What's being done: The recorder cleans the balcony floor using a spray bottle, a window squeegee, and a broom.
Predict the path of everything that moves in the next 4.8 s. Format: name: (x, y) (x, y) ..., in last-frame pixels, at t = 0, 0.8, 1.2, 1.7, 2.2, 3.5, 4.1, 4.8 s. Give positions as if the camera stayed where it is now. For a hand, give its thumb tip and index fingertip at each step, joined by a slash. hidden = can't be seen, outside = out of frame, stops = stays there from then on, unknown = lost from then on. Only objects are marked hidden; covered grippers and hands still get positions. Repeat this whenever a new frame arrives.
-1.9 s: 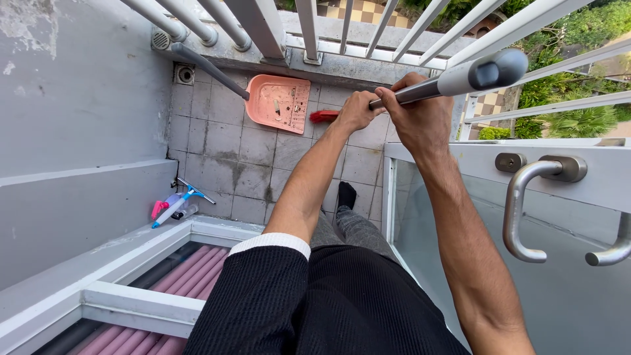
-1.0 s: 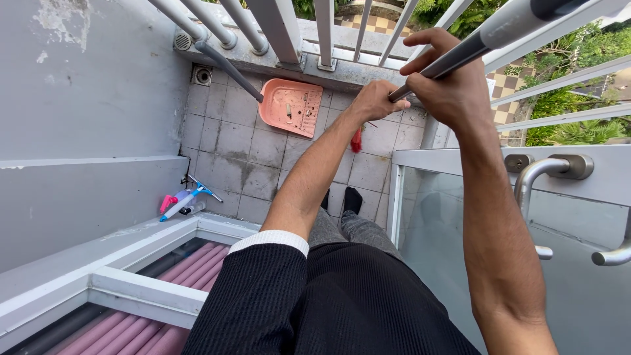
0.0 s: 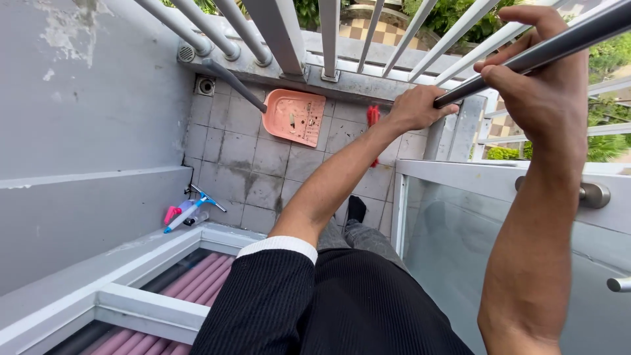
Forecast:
red broom with long grey handle: (441, 101) (440, 92) (437, 98) (432, 102) (413, 99) (386, 99) (413, 94) (390, 94)
left hand: (459, 111)/(444, 113) (458, 110)/(439, 110) (451, 116)/(443, 111) (438, 119)/(439, 112) (423, 114)/(413, 114) (399, 109)/(385, 114) (426, 110)/(413, 110) (401, 112)/(391, 109)
right hand: (485, 68)/(504, 10) (467, 57)/(471, 22) (449, 78)/(452, 60) (433, 86)/(438, 76) (429, 82)/(428, 70) (400, 78)/(402, 58) (424, 74)/(426, 54) (392, 77)/(395, 68)

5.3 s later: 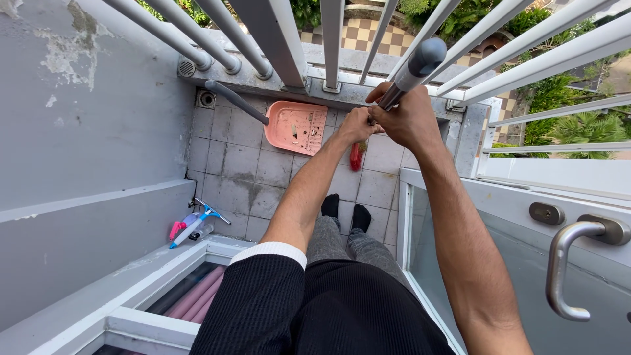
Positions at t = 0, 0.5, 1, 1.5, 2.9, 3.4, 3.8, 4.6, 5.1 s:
red broom with long grey handle: (373, 118) (360, 119) (348, 120) (336, 121) (322, 124) (319, 122) (327, 119) (351, 118) (356, 114)
left hand: (383, 131)/(380, 128) (374, 131)/(366, 130) (364, 130)/(357, 131) (354, 130)/(349, 129) (341, 131)/(327, 134) (337, 131)/(321, 135) (345, 129)/(332, 130) (370, 131)/(352, 130) (376, 124)/(362, 123)
right hand: (372, 109)/(372, 101) (359, 113)/(357, 104) (343, 114)/(343, 106) (327, 116)/(328, 109) (316, 119)/(317, 114) (314, 119)/(313, 112) (329, 116)/(330, 103) (358, 105)/(359, 82) (376, 91)/(378, 71)

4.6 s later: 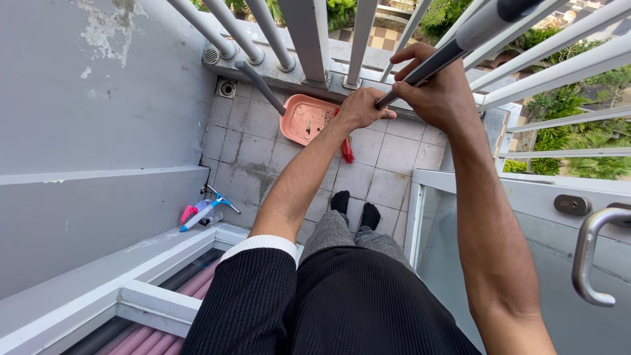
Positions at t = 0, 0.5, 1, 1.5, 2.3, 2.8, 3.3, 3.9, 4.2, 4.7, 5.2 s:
red broom with long grey handle: (383, 102) (389, 97) (393, 105) (390, 100) (396, 111) (375, 101) (367, 102) (360, 105) (375, 98) (380, 105) (388, 111)
left hand: (397, 119)/(379, 117) (404, 112)/(390, 111) (408, 116)/(388, 115) (406, 109)/(390, 109) (401, 126)/(396, 116) (382, 119)/(375, 113) (371, 118)/(366, 114) (365, 118)/(360, 112) (385, 111)/(377, 104) (383, 117)/(381, 108) (384, 117)/(380, 110)
right hand: (397, 83)/(399, 61) (418, 68)/(422, 49) (426, 92)/(426, 72) (436, 78)/(439, 57) (401, 109)/(396, 98) (378, 98)/(378, 93) (370, 100)/(372, 96) (370, 104)/(371, 103) (395, 98)/(393, 89) (379, 103)/(376, 98) (380, 107)/(378, 106)

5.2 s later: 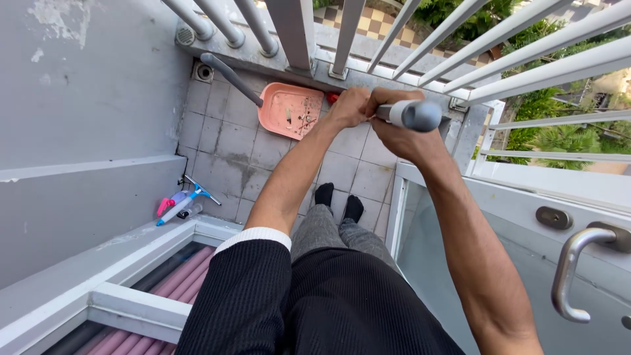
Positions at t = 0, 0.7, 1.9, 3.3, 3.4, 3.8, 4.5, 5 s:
red broom with long grey handle: (379, 111) (374, 137) (386, 142) (354, 164) (359, 161) (381, 146) (396, 131) (408, 137)
left hand: (373, 115)/(369, 107) (370, 141)/(367, 133) (379, 143)/(385, 139) (353, 162)/(360, 161) (358, 160)/(365, 160) (380, 149)/(384, 147) (394, 135)/(394, 134) (412, 137)/(404, 139)
right hand: (373, 113)/(371, 112) (376, 147)/(373, 147) (409, 137)/(414, 125) (368, 166)/(368, 155) (376, 161)/(378, 150) (401, 144)/(404, 135) (419, 129)/(421, 118) (441, 125)/(447, 106)

